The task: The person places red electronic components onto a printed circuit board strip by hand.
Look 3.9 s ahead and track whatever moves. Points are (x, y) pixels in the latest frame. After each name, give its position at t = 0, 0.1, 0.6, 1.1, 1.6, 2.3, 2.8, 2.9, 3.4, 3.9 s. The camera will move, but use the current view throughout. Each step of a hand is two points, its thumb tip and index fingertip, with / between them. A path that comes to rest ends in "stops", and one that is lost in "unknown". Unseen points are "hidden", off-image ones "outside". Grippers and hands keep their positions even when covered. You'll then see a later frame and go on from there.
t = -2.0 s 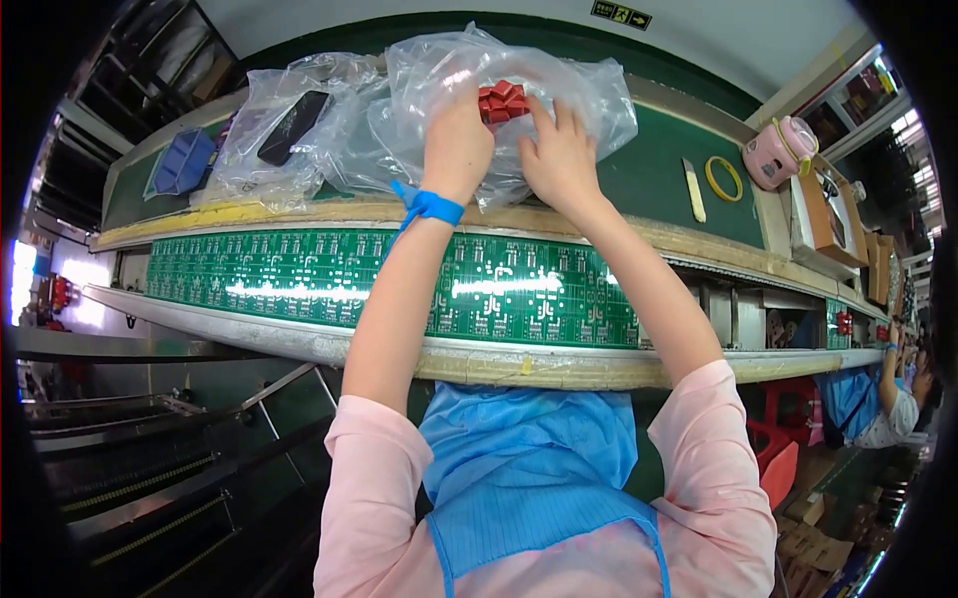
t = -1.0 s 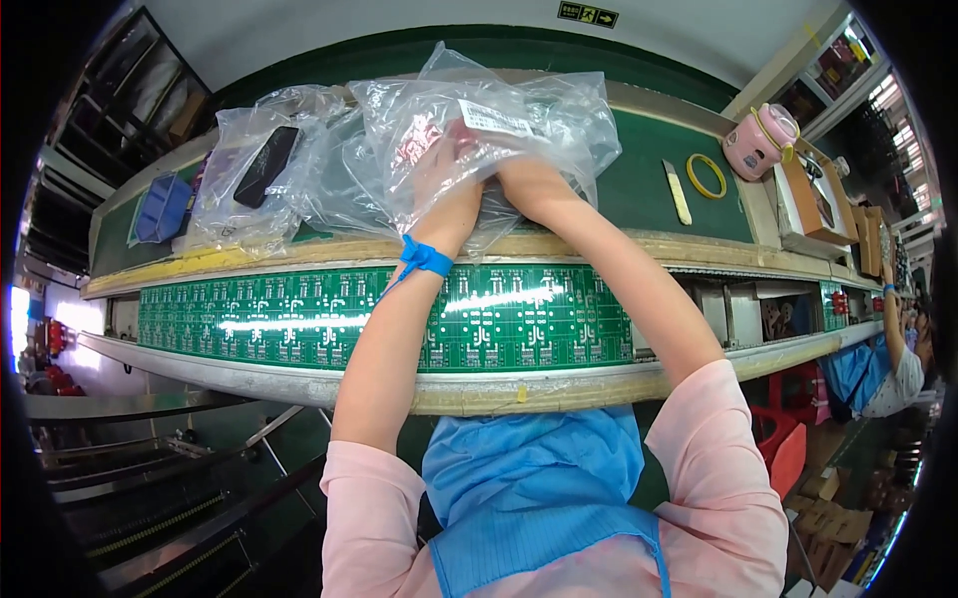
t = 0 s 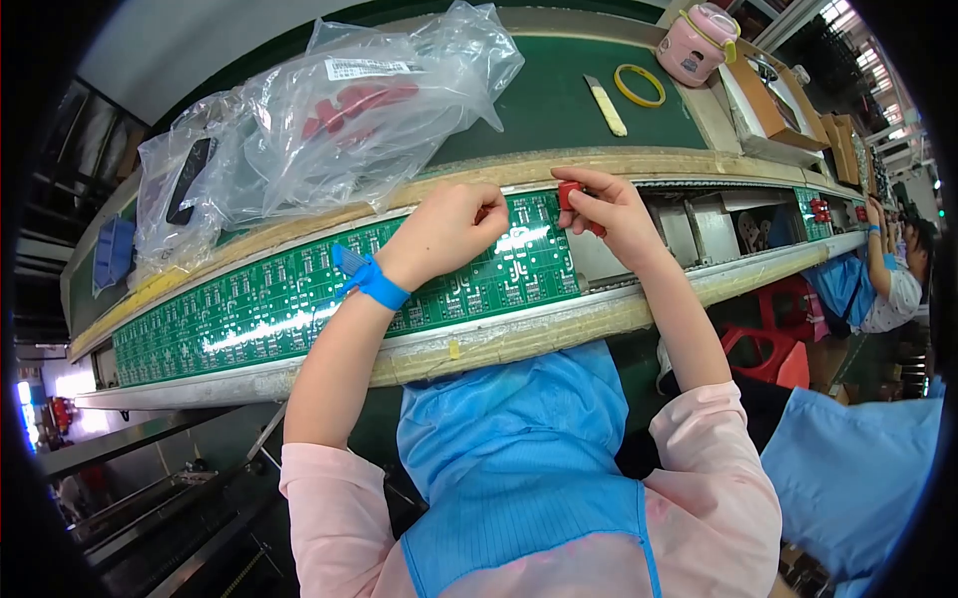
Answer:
red film capacitor: (569, 194) (557, 204) (549, 213) (537, 225) (525, 225) (526, 225) (527, 225) (523, 223) (542, 223) (548, 223)
red film capacitor: (596, 227) (595, 212) (589, 221) (576, 234) hidden hidden hidden hidden (575, 230) (584, 231)
red film capacitor: (482, 214) (483, 220) (489, 216) (483, 217) (473, 217) (460, 224) (461, 223) (455, 225) (480, 222) (489, 222)
left hand: (504, 217)/(494, 219) (504, 224)/(487, 224) (504, 232)/(479, 224) (500, 232)/(476, 223) (492, 234)/(474, 220) (475, 232)/(468, 224) (485, 244)/(463, 226) (483, 248)/(459, 230) (498, 248)/(474, 229) (503, 247)/(479, 227)
right hand: (570, 192)/(552, 171) (556, 216)/(543, 185) (555, 222)/(541, 200) (543, 231)/(526, 214) (529, 233)/(520, 219) (524, 234)/(514, 219) (525, 235)/(516, 215) (521, 234)/(514, 215) (538, 233)/(533, 219) (548, 231)/(541, 219)

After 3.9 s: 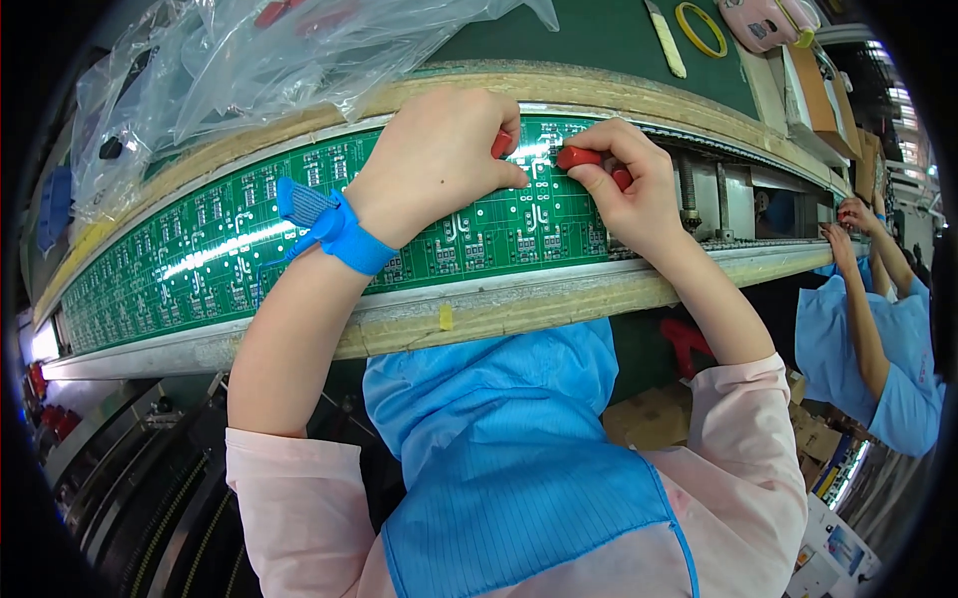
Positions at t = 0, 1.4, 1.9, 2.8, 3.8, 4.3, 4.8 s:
red film capacitor: (578, 157) (576, 158) (607, 178) (653, 250) (592, 145) stops
right hand: (575, 167)/(569, 150) (574, 165)/(567, 148) (620, 176)/(610, 157) (644, 257)/(637, 253) (593, 160)/(587, 134) stops

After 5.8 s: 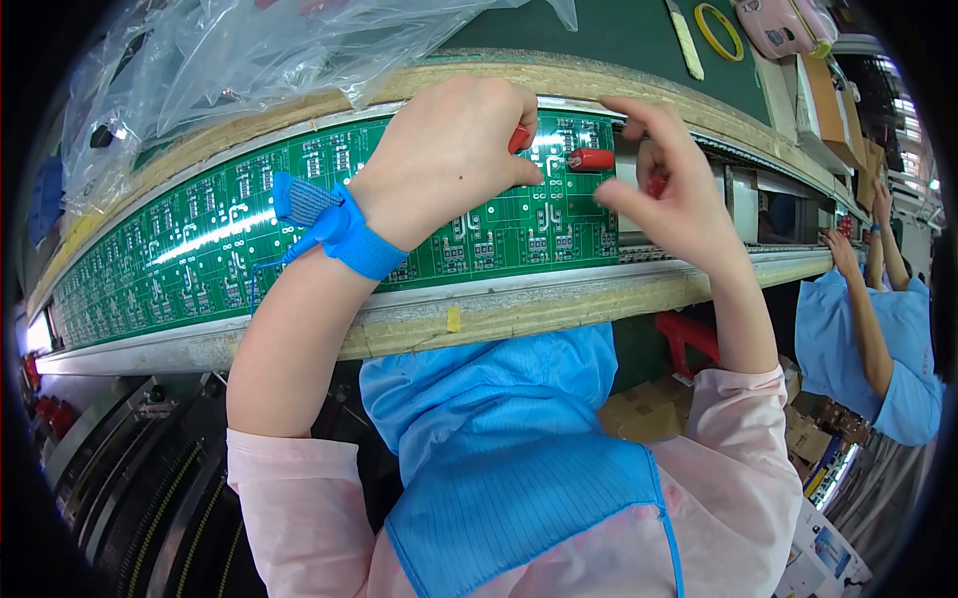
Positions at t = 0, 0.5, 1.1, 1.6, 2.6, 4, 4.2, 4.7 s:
red film capacitor: (656, 185) (640, 195) (628, 174) (606, 182) (592, 182) stops
red film capacitor: (519, 139) (515, 138) (520, 138) (520, 139) (567, 120) (614, 200) stops
left hand: (528, 175)/(502, 143) (528, 171)/(502, 139) (530, 173)/(504, 139) (530, 171)/(501, 138) (599, 154)/(596, 119) (536, 191)/(511, 158) stops
right hand: (603, 170)/(602, 119) (645, 221)/(626, 172) (635, 186)/(626, 159) (622, 187)/(615, 165) (620, 203)/(638, 147) (623, 209)/(616, 179) stops

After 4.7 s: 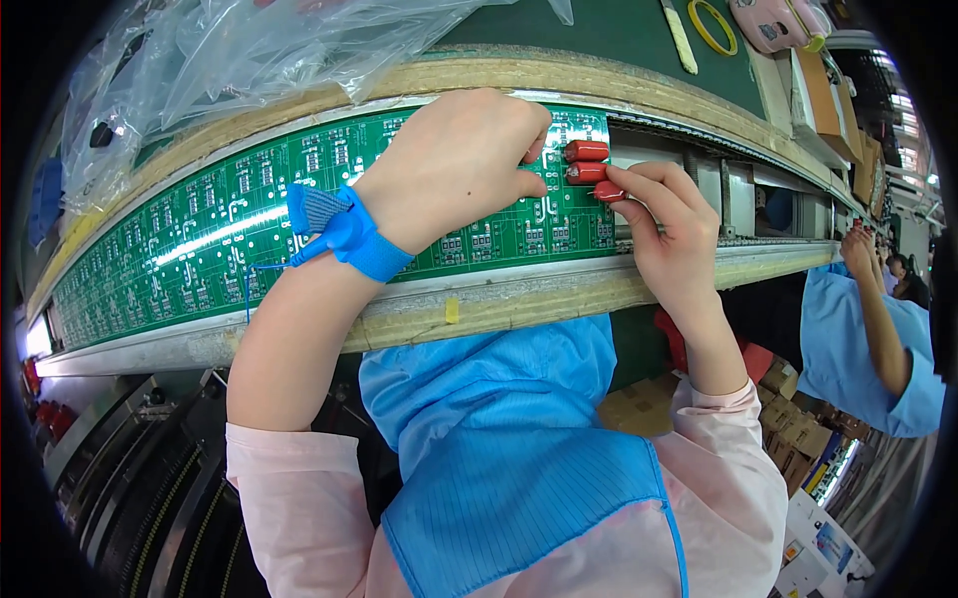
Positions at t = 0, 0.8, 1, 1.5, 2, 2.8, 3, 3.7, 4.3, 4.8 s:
red film capacitor: (609, 191) (584, 199) (585, 199) (558, 203) (716, 212) (686, 229) (675, 231) (686, 219) (695, 209) (615, 194)
left hand: (530, 184)/(506, 152) (532, 184)/(508, 154) (536, 193)/(513, 154) (536, 202)/(513, 155) (539, 195)/(504, 170) (537, 187)/(496, 172) (533, 187)/(496, 168) (545, 182)/(500, 165) (541, 183)/(505, 165) (532, 184)/(508, 161)
right hand: (622, 207)/(609, 170) (608, 214)/(591, 184) (599, 216)/(594, 187) (579, 212)/(577, 192) (707, 220)/(721, 190) (675, 230)/(667, 220) (671, 233)/(662, 224) (672, 231)/(663, 226) (681, 220)/(667, 190) (622, 205)/(617, 174)

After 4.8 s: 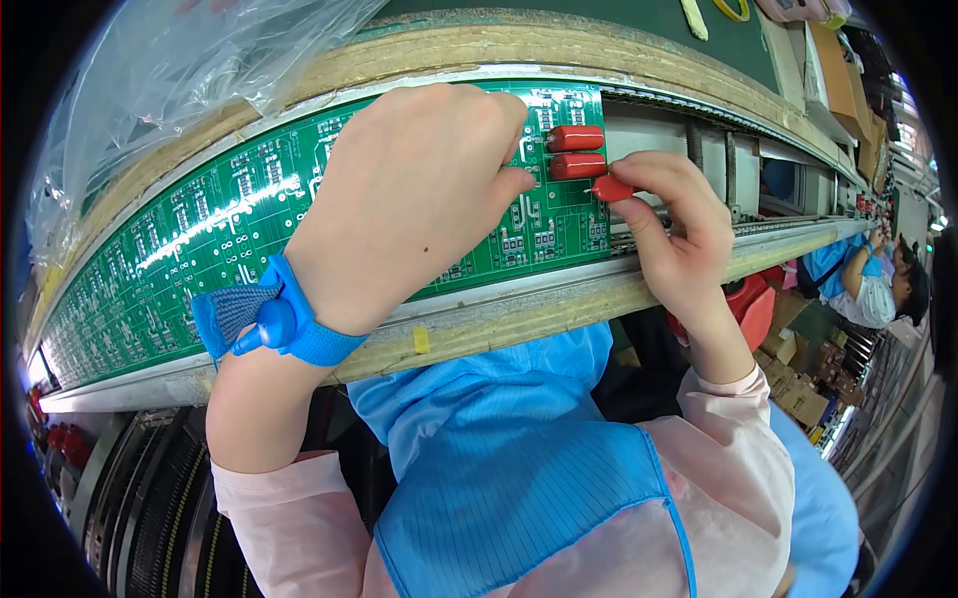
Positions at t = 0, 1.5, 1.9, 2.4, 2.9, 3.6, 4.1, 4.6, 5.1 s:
green circuit board panel: (506, 179) (506, 179) (508, 169) (611, 170) (611, 170) (601, 170) (598, 168) (589, 167) (590, 165)
red film capacitor: (612, 188) (704, 201) stops
red film capacitor: hidden hidden (383, 223) (538, 306) (637, 363) (627, 118) (621, 120) (606, 138) (627, 141)
left hand: (511, 175)/(481, 152) (517, 189)/(484, 167) (460, 208)/(420, 207) (625, 377)/(646, 365) (635, 392)/(682, 296) (567, 243)/(581, 219) (566, 245)/(577, 223) (571, 246)/(577, 225) (554, 266)/(624, 217)
right hand: (620, 195)/(615, 162) (613, 227)/(613, 182) (513, 315)/(507, 254) (627, 339)/(606, 297) (650, 375)/(638, 347) (634, 128)/(620, 103) (634, 133)/(621, 112) (623, 147)/(611, 126) (653, 209)/(644, 140)

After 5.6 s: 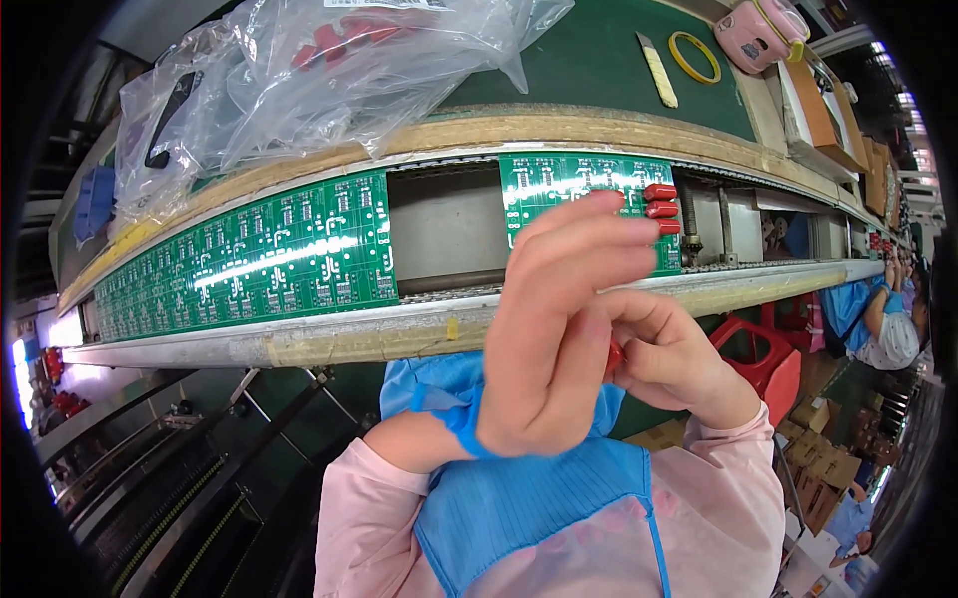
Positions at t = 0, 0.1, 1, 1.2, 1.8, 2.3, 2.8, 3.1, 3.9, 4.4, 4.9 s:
clear plastic bag of red capacitors: (367, 57) (367, 57) (367, 57) (367, 57) (367, 57) (367, 57) (367, 57) (367, 57) (420, 1) (385, 4) (388, 19)
red film capacitor: (614, 356) (614, 337) (607, 220) (617, 214) (622, 201) (620, 207) (604, 214) (598, 214) hidden hidden hidden
left hand: (596, 310)/(655, 274) (626, 403)/(685, 392) outside outside outside (583, 294)/(595, 258) (597, 300)/(594, 256) (598, 299)/(595, 255) (325, 100)/(331, 58) (343, 50)/(334, 37) (380, 39)/(374, 14)
right hand: (626, 343)/(566, 313) (644, 360)/(588, 329) (614, 226)/(601, 212) (620, 222)/(607, 204) (635, 212)/(625, 191) (636, 216)/(624, 196) (622, 226)/(608, 201) (615, 224)/(612, 209) (354, 111)/(345, 81) (376, 49)/(374, 46) (401, 43)/(403, 34)

